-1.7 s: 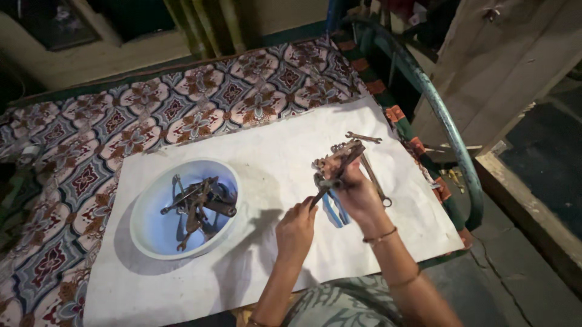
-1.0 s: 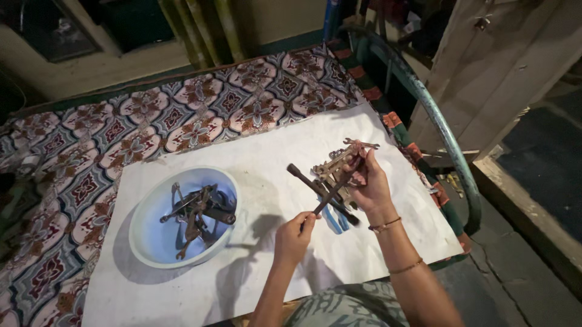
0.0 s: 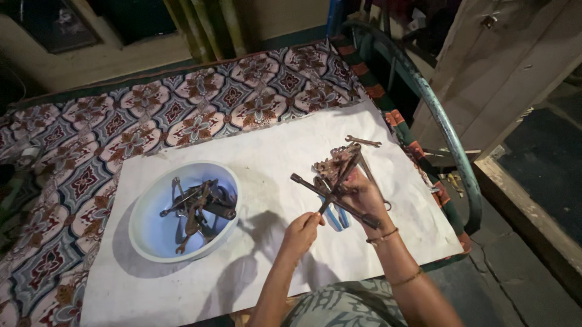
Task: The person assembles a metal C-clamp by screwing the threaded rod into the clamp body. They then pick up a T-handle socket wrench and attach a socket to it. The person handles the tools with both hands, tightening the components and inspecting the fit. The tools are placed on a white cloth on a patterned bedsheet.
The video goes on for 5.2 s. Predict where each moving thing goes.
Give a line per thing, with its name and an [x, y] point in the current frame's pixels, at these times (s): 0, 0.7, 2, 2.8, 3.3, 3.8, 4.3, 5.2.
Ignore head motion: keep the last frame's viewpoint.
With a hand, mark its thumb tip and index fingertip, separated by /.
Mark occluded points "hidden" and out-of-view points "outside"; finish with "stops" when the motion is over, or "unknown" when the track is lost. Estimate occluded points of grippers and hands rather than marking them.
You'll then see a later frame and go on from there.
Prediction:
four-way cross socket wrench: [330, 197] [325, 196] [308, 191] [313, 196] [313, 197] [312, 198] [310, 197] [313, 201]
small reddish abrasive pad: [346, 175] hidden [332, 151] hidden hidden hidden hidden hidden
left hand: [318, 215]/[323, 225] [316, 214]/[317, 218] [280, 211]/[304, 214] [281, 209]/[300, 231] [285, 213]/[308, 218] [305, 214]/[300, 217] [297, 214]/[292, 209] [299, 214]/[297, 207]
right hand: [345, 185]/[336, 160] [330, 206]/[318, 189] [334, 157]/[331, 153] [301, 213]/[295, 216] [318, 191]/[314, 186] [329, 180]/[323, 175] [319, 201]/[311, 190] [344, 184]/[330, 175]

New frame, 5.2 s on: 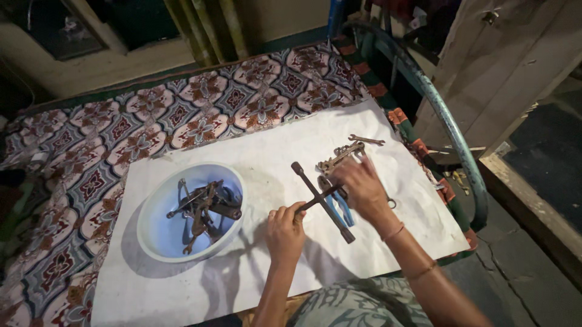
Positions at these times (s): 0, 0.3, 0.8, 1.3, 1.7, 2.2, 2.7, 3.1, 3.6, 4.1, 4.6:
four-way cross socket wrench: [319, 198] [319, 197] [332, 205] [330, 199] [323, 198] [326, 193] [320, 196] [319, 190] [316, 190] [303, 182] [319, 188]
small reddish abrasive pad: hidden hidden hidden hidden hidden hidden hidden hidden hidden [316, 193] [332, 191]
left hand: [304, 211]/[303, 204] [303, 212]/[302, 207] [318, 216]/[319, 221] [312, 217]/[324, 222] [303, 213]/[318, 220] [308, 211]/[321, 218] [299, 208]/[308, 215] [294, 207]/[297, 205] [292, 212]/[294, 210] [293, 210]/[293, 210] [301, 201]/[285, 194]
right hand: [349, 181]/[335, 173] [336, 195]/[322, 185] [345, 194]/[331, 196] [347, 177]/[337, 174] [337, 207]/[326, 197] [334, 180]/[324, 168] [354, 182]/[347, 172] [321, 215]/[304, 207] [315, 208]/[301, 195] [312, 196]/[309, 196] [328, 203]/[331, 199]

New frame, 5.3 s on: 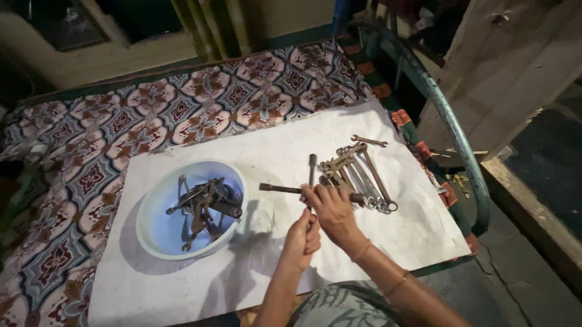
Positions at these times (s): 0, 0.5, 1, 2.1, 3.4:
four-way cross socket wrench: [310, 192] [313, 190] [315, 191] [311, 193] [350, 204]
small reddish abrasive pad: hidden hidden [321, 191] [321, 197] [372, 184]
left hand: [304, 210]/[313, 222] [305, 210]/[315, 225] [307, 211]/[317, 225] [303, 212]/[312, 227] [338, 227]/[339, 242]
right hand: [313, 204]/[306, 186] [316, 198]/[314, 180] [316, 204]/[323, 184] [323, 206]/[323, 187] [394, 167]/[380, 159]

